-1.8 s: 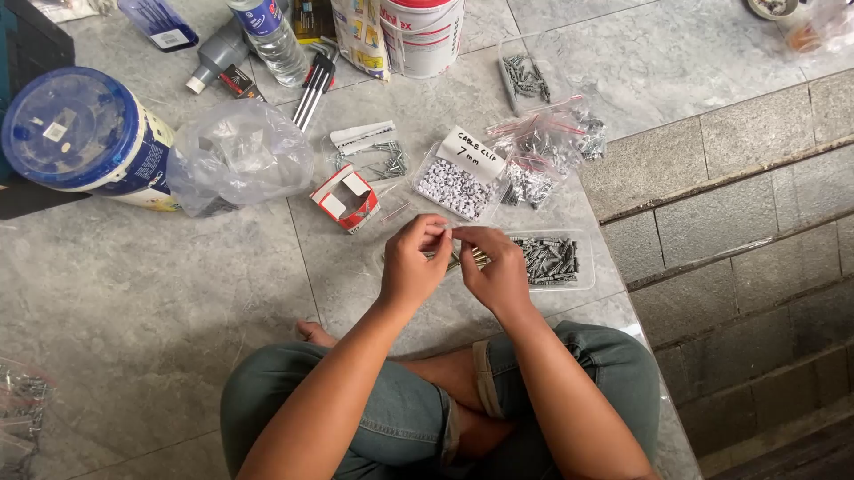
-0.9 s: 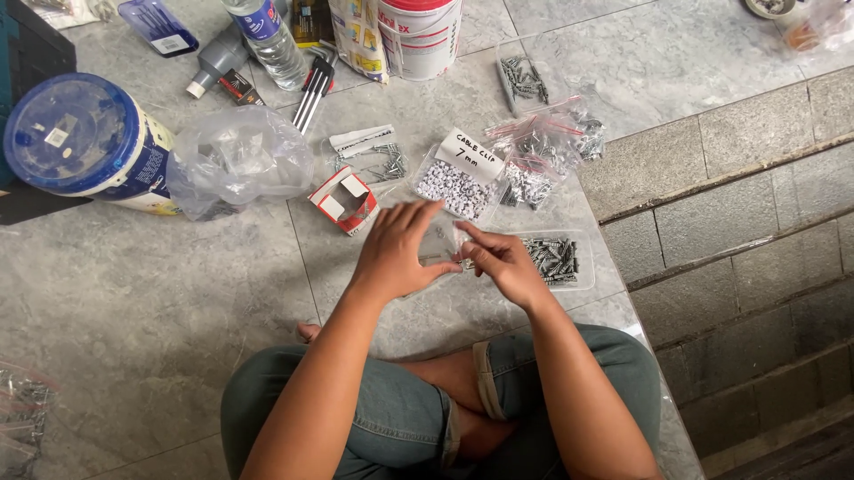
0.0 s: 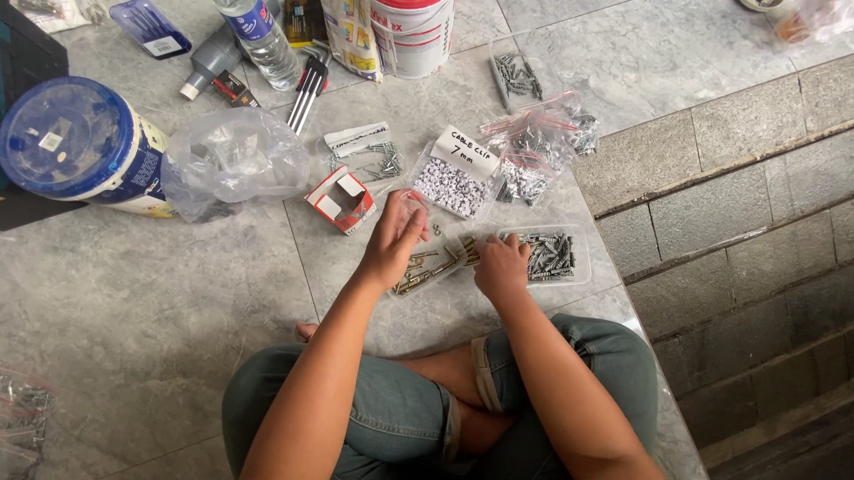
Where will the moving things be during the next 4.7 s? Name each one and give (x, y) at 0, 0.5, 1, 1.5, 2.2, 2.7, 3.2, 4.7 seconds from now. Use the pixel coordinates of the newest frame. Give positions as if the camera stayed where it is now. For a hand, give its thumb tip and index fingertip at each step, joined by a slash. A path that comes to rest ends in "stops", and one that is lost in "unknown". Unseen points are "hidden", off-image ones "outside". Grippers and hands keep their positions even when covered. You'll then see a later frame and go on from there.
small clear zip bag: (412, 219) (410, 223) (432, 229) (450, 250) (459, 255) (431, 242) (429, 242) (442, 259)
gold anchor bolt: hidden hidden (478, 223) (463, 235) hidden hidden hidden hidden
left hand: (422, 211)/(425, 196) (394, 201)/(423, 197) (446, 233)/(449, 220) (459, 242)/(466, 251) (461, 244)/(483, 253) (403, 211)/(460, 219) (403, 209)/(458, 218) (436, 221)/(471, 235)
right hand: (483, 268)/(478, 256) (484, 262)/(479, 259) (482, 226)/(481, 217) (464, 246)/(469, 233) (461, 245)/(466, 240) (484, 255)/(477, 250) (480, 261)/(480, 262) (453, 258)/(449, 239)

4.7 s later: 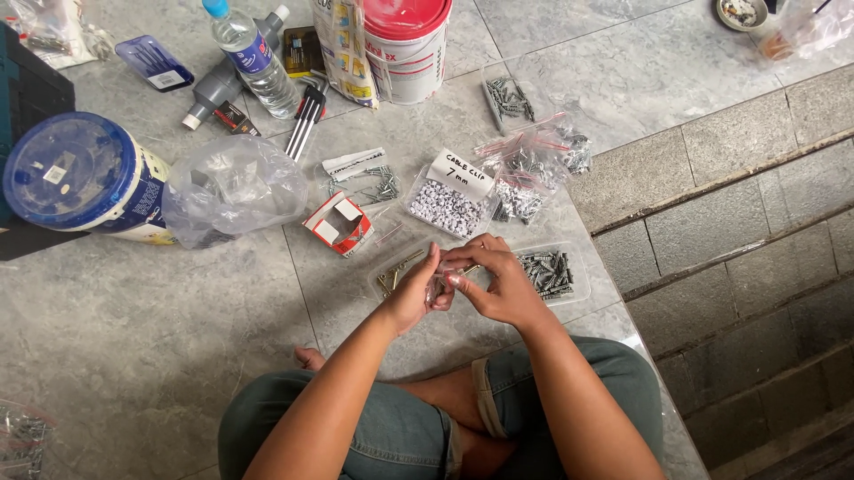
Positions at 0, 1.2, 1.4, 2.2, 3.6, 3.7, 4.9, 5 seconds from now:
small clear zip bag: (439, 280) (419, 260) (417, 261) (444, 277) (421, 268) (419, 269) (433, 274) (430, 273)
left hand: (432, 243)/(468, 255) (390, 224)/(443, 236) (387, 222)/(442, 237) (447, 247)/(465, 270) (400, 229)/(441, 247) (396, 229)/(441, 246) (422, 236)/(462, 253) (419, 233)/(460, 255)
right hand: (449, 280)/(445, 261) (481, 274)/(480, 270) (481, 273)/(482, 271) (455, 267)/(455, 260) (475, 274)/(472, 272) (474, 273)/(474, 270) (466, 256)/(454, 249) (478, 244)/(471, 241)

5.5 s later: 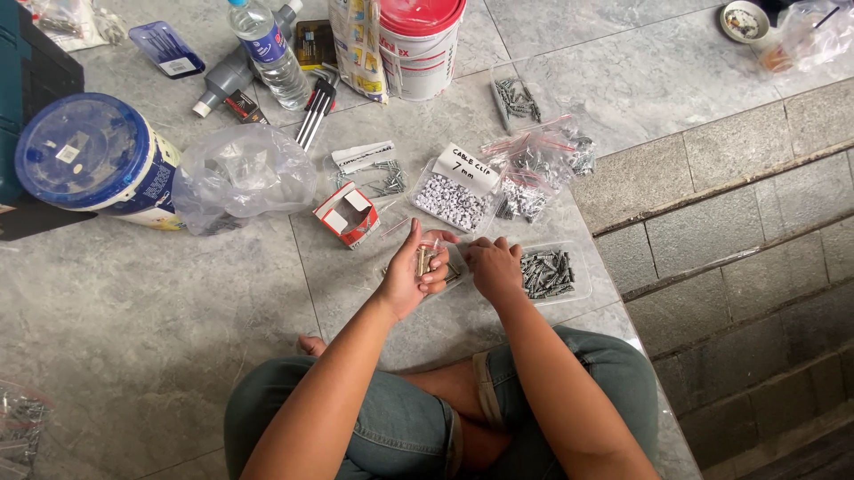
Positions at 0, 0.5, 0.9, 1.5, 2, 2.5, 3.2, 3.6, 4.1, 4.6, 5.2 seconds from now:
small clear zip bag: (427, 256) (430, 257) (450, 269) (457, 270) (460, 260) (460, 255) (464, 254) (459, 257) (458, 261) stops
gold anchor bolt: (468, 251) (484, 241) (458, 254) hidden hidden hidden hidden hidden hidden hidden hidden
left hand: (412, 217)/(455, 235) (406, 216)/(454, 235) (442, 236)/(473, 255) (451, 254)/(477, 247) (474, 277)/(477, 267) (467, 266)/(474, 248) (456, 248)/(461, 247) (444, 248)/(447, 251) (445, 252)/(449, 255) stops
right hand: (478, 267)/(469, 260) (482, 247)/(481, 244) (462, 254)/(459, 252) (460, 260)/(455, 257) (462, 259)/(468, 245) (467, 253)/(473, 246) (478, 241)/(480, 244) (472, 250)/(474, 248) (469, 252)/(472, 252) (452, 272)/(453, 266) (451, 276)/(452, 267)

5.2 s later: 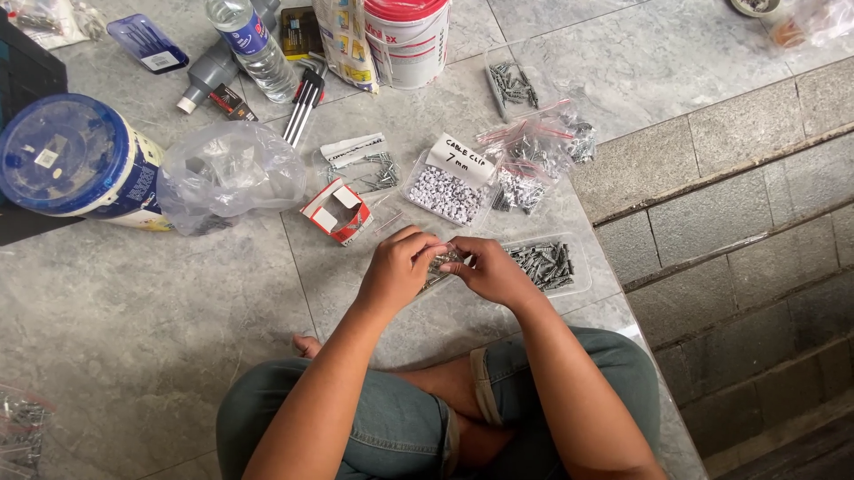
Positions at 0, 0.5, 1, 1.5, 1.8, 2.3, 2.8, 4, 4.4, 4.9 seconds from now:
small clear zip bag: (446, 260) (517, 201) stops
clear plastic tub of silver screws: (511, 83) (511, 83) (511, 83) (511, 83) (511, 83) (508, 80) (424, 175) (439, 204) (435, 202) (435, 209)
left hand: (441, 248)/(439, 249) (442, 252)/(437, 234) (437, 251)/(434, 241) (446, 242)/(445, 240) (451, 239)/(448, 240) (457, 249)/(455, 246) (403, 217)/(407, 207) (412, 228)/(413, 223) (416, 226)/(413, 226) (413, 236)/(412, 214)
right hand: (444, 271)/(444, 262) (520, 216)/(536, 196) (474, 251)/(468, 246) (498, 181)/(504, 165) (508, 132)/(509, 114) (502, 116)/(499, 112) (450, 223)/(448, 239) (447, 265)/(440, 237) (441, 262)/(425, 229) (439, 260)/(429, 230)

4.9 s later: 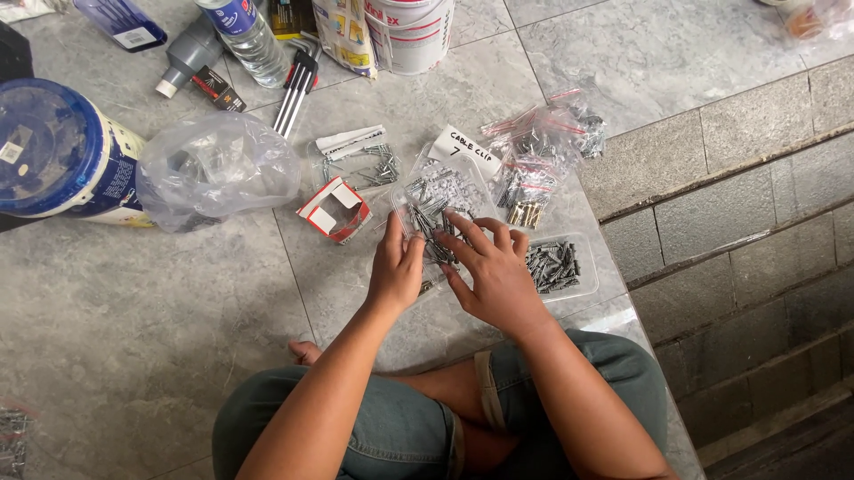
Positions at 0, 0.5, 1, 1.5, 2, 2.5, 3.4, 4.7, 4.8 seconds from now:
clear plastic tub of silver screws: (443, 213) (455, 220) (468, 221) (443, 222) (453, 209) (468, 138) stops
silver screw: hidden hidden hidden (486, 224) (487, 225) (507, 179) (535, 236) hidden hidden
left hand: (419, 241)/(417, 215) (429, 245)/(427, 213) (445, 253)/(437, 221) (417, 227)/(406, 214) (431, 224)/(407, 218) (435, 229)/(413, 218) (446, 261)/(437, 245) (417, 435)/(423, 422) (419, 438)/(423, 425)
right hand: (446, 267)/(437, 236) (462, 238)/(453, 233) (462, 237)/(466, 237) (498, 228)/(487, 227) (499, 228)/(491, 225) (506, 183)/(500, 184) (539, 245)/(542, 240) (515, 263)/(513, 243) (518, 260)/(516, 251)

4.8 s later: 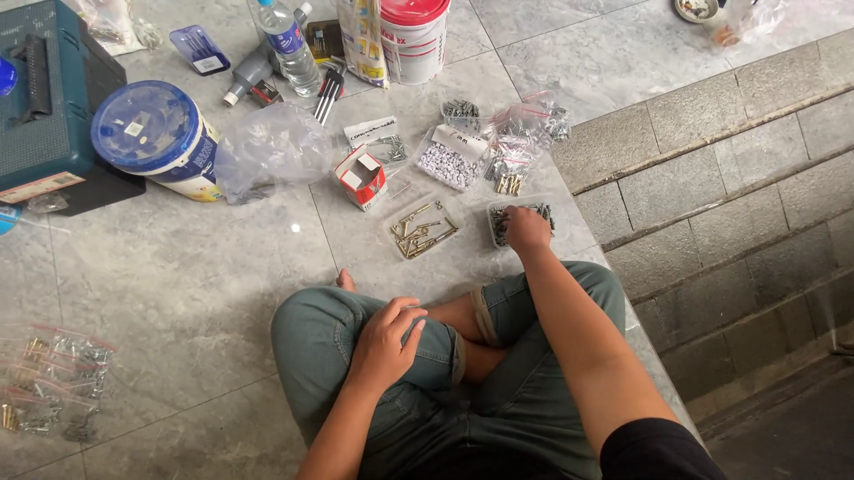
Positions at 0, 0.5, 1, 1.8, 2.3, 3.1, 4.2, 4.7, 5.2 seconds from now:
silver screw: hidden hidden hidden hidden (542, 425) (507, 318) (438, 137) (427, 142) (427, 140)
grey wall plug: hidden (547, 225) (443, 399) (419, 436) (366, 415) (364, 319) (410, 138) (409, 142) (413, 145)
left hand: (424, 319)/(428, 315) (424, 326)/(432, 320) (405, 420)/(405, 387) (397, 440)/(399, 437) (360, 417)/(359, 408) (358, 330)/(359, 314) (416, 141)/(419, 134) (415, 141)/(417, 135) (419, 145)/(419, 149)
right hand: (508, 222)/(507, 216) (550, 222)/(547, 224) (455, 403)/(449, 400) (436, 420)/(423, 414) (536, 438)/(528, 423) (523, 318)/(531, 315) (443, 138)/(442, 134) (436, 140)/(436, 139) (434, 133)/(435, 137)

